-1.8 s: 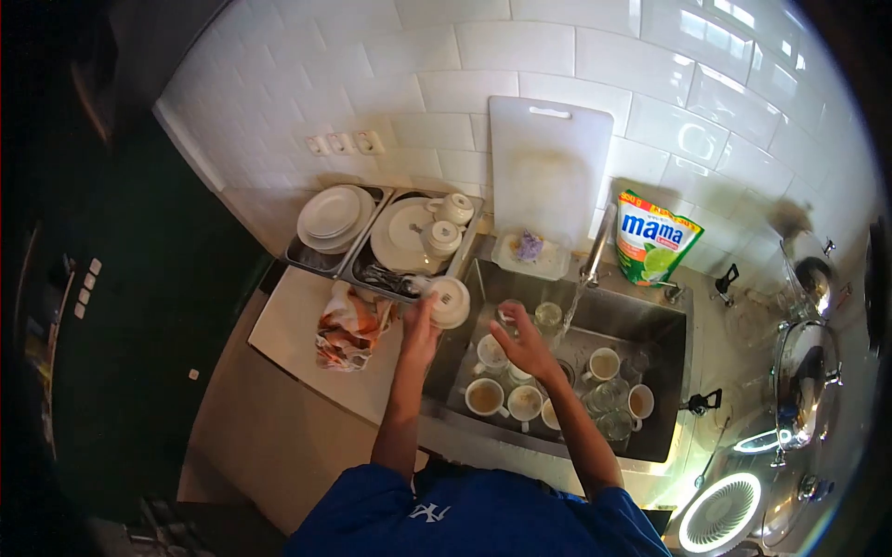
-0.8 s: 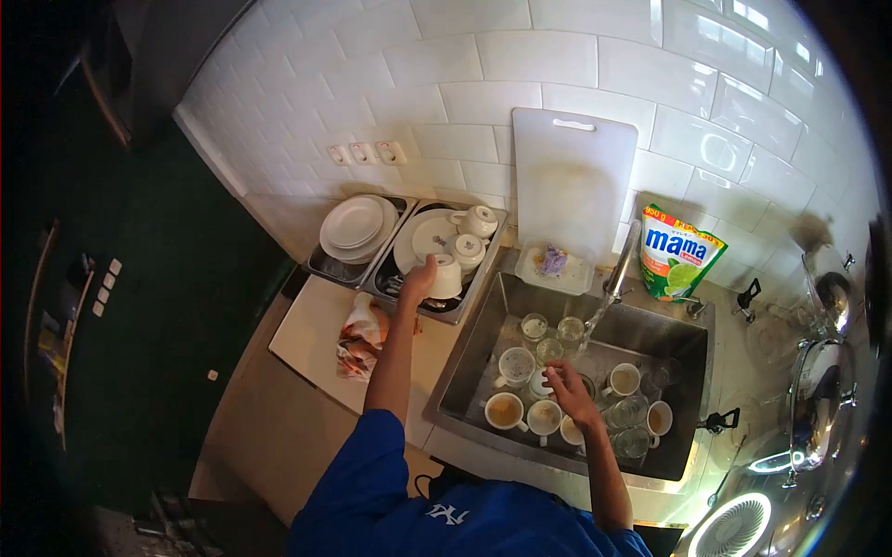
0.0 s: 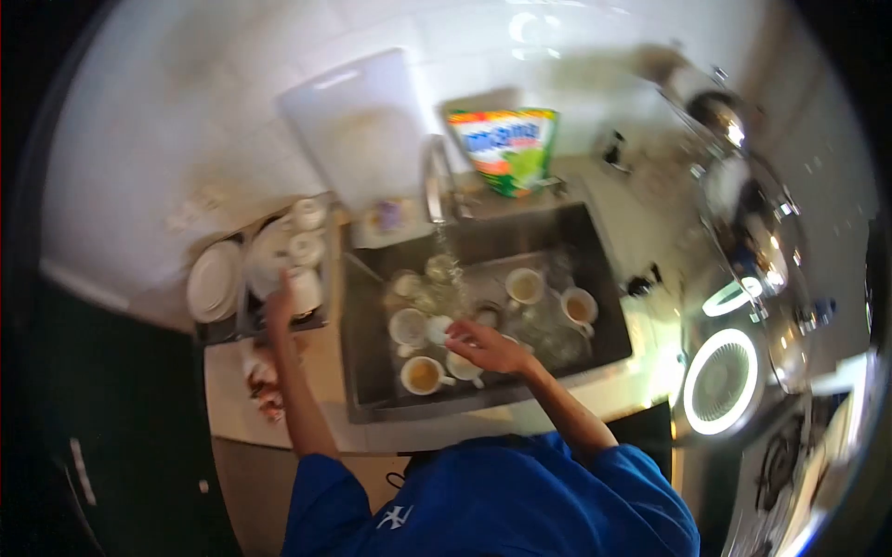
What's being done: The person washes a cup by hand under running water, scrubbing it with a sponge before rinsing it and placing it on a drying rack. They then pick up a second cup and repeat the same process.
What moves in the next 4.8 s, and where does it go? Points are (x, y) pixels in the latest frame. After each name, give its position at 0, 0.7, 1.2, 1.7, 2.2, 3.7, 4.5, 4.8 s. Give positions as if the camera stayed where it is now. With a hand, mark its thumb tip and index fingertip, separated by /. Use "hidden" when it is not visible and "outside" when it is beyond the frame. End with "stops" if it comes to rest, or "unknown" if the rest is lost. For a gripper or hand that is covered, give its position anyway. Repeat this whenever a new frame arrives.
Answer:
white ceramic cup: (578, 308) (578, 308) (578, 308) (574, 307) (572, 307) (473, 317) (437, 300) (448, 294)
left hand: (290, 285)/(276, 273) (345, 352)/(337, 343) (399, 360)/(391, 348) (395, 371)/(384, 361) (391, 381)/(380, 370) (444, 300)/(473, 296) (449, 294)/(425, 288) (462, 294)/(431, 277)
right hand: (453, 345)/(451, 333) (571, 323)/(576, 306) (607, 304)/(609, 290) (586, 318)/(572, 284) (578, 327)/(565, 290) (488, 338)/(458, 292) (472, 292)/(460, 271) (480, 264)/(481, 252)

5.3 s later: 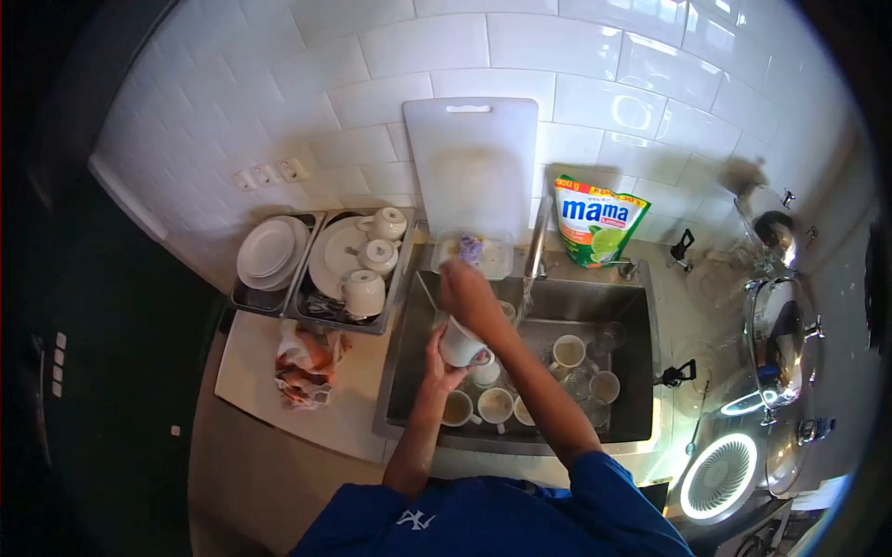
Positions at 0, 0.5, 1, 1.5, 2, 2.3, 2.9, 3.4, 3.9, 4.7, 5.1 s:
white ceramic cup: (461, 343) (435, 355) (441, 350) (466, 371) (471, 365) (480, 365) (478, 345) (472, 323) (465, 335) stops
purple and yellow sponge: (470, 249) (461, 269) (448, 301) (470, 339) (469, 364) (475, 357) (486, 346) (475, 316) (482, 334) stops
left hand: (441, 327)/(461, 322) (405, 344)/(435, 337) (407, 335)/(445, 326) (438, 351)/(466, 339) (445, 346)/(473, 339) (454, 348)/(471, 339) (459, 329)/(471, 319) (448, 303)/(469, 296) (463, 325)/(460, 315) (456, 325)/(462, 314) (450, 320)/(462, 311)
right hand: (446, 280)/(448, 271) (464, 252)/(464, 240) (430, 291)/(439, 312) (449, 331)/(454, 334) (478, 361)/(459, 350) (481, 379)/(477, 371) (480, 349)/(473, 340) (481, 330)/(475, 302) (473, 336)/(468, 336) (472, 342)/(471, 332) (464, 337)/(460, 325)

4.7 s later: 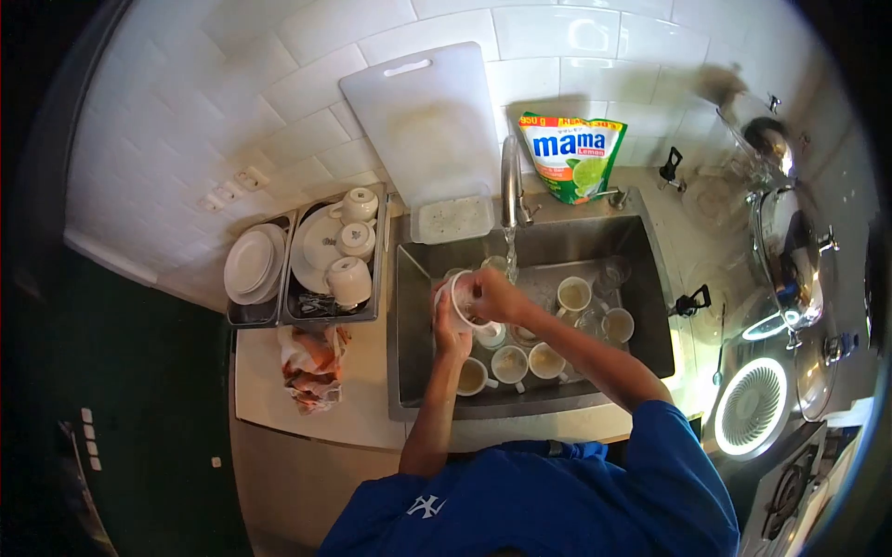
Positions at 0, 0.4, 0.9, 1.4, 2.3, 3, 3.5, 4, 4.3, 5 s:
white ceramic cup: (461, 302) (456, 299) (469, 305) (482, 310) (467, 313) (462, 306) (454, 316) (450, 329) (455, 318) (443, 307)
purple and yellow sponge: (468, 294) (469, 292) (469, 290) (471, 298) (474, 314) (481, 281) (477, 272) (437, 305) (450, 314) (438, 289)
left hand: (444, 294)/(448, 280) (437, 290)/(449, 277) (447, 297)/(463, 285) (455, 299)/(470, 285) (442, 304)/(460, 289) (427, 291)/(453, 280) (424, 302)/(443, 293) (426, 319)/(444, 306) (431, 312)/(441, 296) (428, 300)/(440, 286)
right hand: (465, 308)/(461, 298) (456, 304)/(449, 293) (467, 289)/(470, 283) (464, 286)/(469, 307) (467, 316)/(468, 312) (472, 271)/(460, 285) (458, 275)/(469, 276) (432, 328)/(433, 314) (447, 329)/(436, 319) (437, 311)/(442, 305)

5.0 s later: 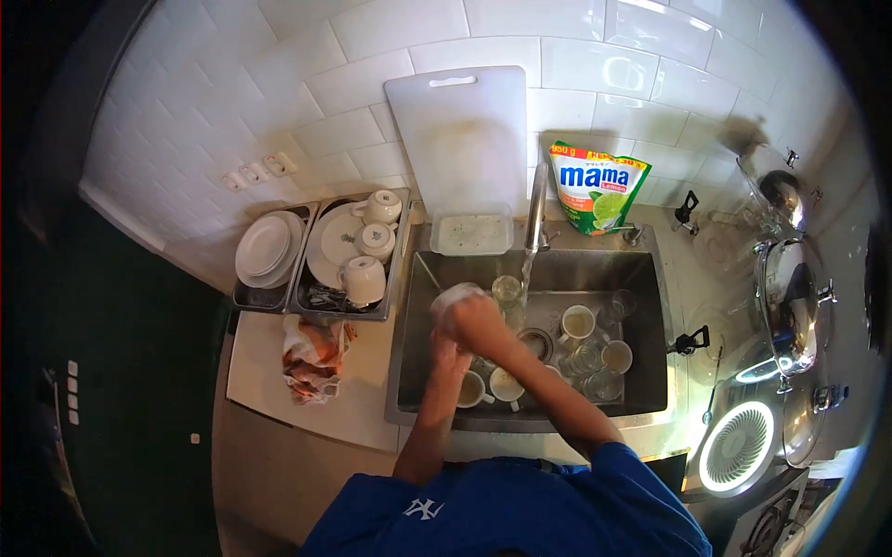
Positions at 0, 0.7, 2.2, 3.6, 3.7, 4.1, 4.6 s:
white ceramic cup: (454, 317) (441, 318) (465, 334) (462, 337) (468, 340) (448, 322) (447, 322)
purple and yellow sponge: (454, 299) (476, 301) (477, 309) (440, 315) (448, 303) (480, 315) (472, 278)
left hand: (441, 309)/(454, 297) (420, 311)/(436, 299) (436, 314)/(458, 302) (439, 322)/(451, 305) (452, 316)/(462, 306) (420, 322)/(448, 302) (416, 313)/(442, 299)
right hand: (450, 320)/(456, 315) (459, 302)/(453, 289) (466, 317)/(454, 303) (431, 336)/(430, 325) (446, 318)/(441, 311) (468, 304)/(460, 300) (442, 218)/(465, 210)

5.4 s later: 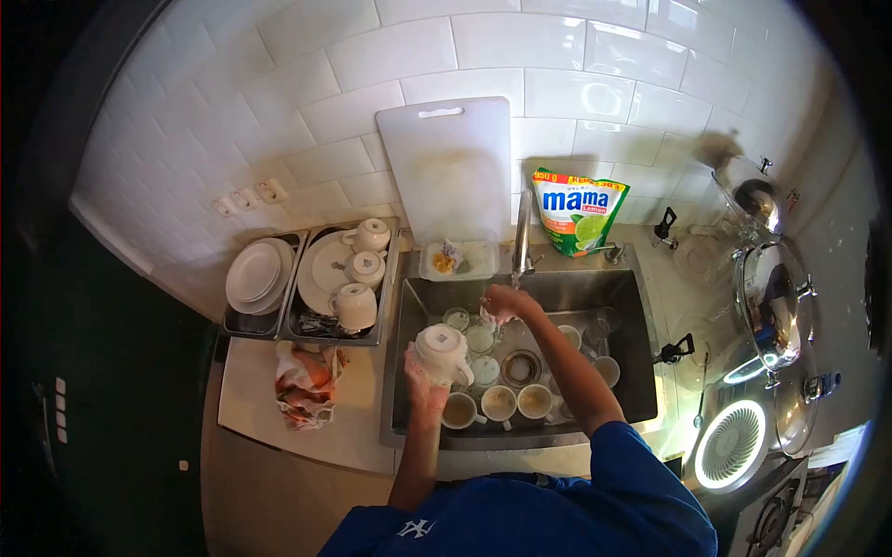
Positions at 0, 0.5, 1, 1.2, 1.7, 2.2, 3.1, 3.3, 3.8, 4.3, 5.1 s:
white ceramic cup: (440, 354) (447, 356) (449, 356) (450, 357) (454, 358) (534, 361) (580, 344) (581, 344) (535, 332) (499, 328) (519, 325)
left hand: (408, 346)/(430, 333) (413, 346)/(436, 335) (418, 347)/(439, 337) (418, 347)/(440, 336) (424, 346)/(445, 335) (519, 332)/(538, 339) (529, 312)/(525, 322) (529, 313)/(520, 324) (497, 315)/(507, 329) (476, 316)/(493, 317) (503, 307)/(519, 305)
right hand: (481, 303)/(488, 316) (474, 306)/(477, 320) (478, 307)/(479, 319) (478, 309)/(478, 319) (499, 318)/(506, 316) (538, 366)/(538, 341) (578, 352)/(587, 329) (578, 353)/(586, 329) (529, 343)/(544, 314) (490, 334)/(504, 310) (528, 305)/(528, 302)

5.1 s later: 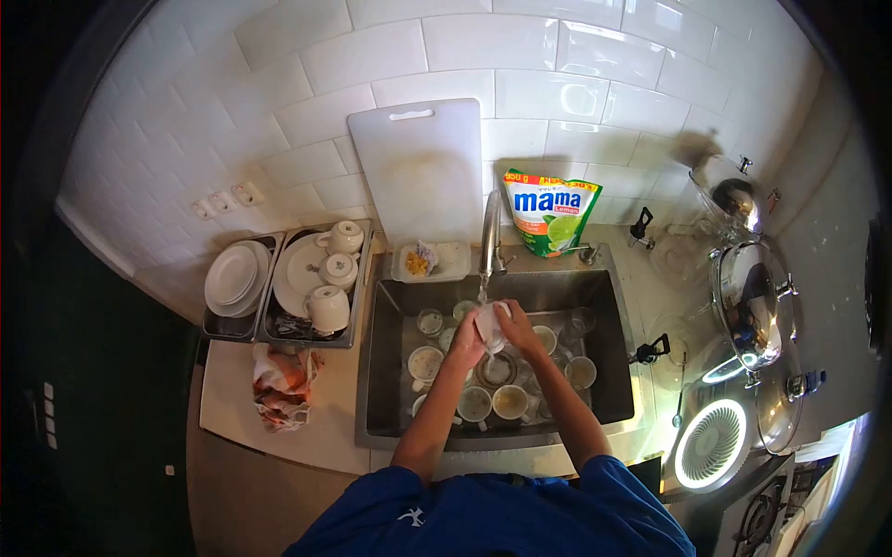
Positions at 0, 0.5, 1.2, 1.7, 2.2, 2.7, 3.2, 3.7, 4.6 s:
left hand: (475, 309)/(491, 306) (461, 309)/(475, 310) (460, 311)/(473, 319) (493, 315)/(500, 320) (495, 325)/(493, 321) stops
right hand: (499, 306)/(500, 304) (496, 298)/(485, 298) (474, 319)/(477, 315) (501, 328)/(504, 310) (510, 312)/(491, 315) (506, 308)/(495, 306) stops

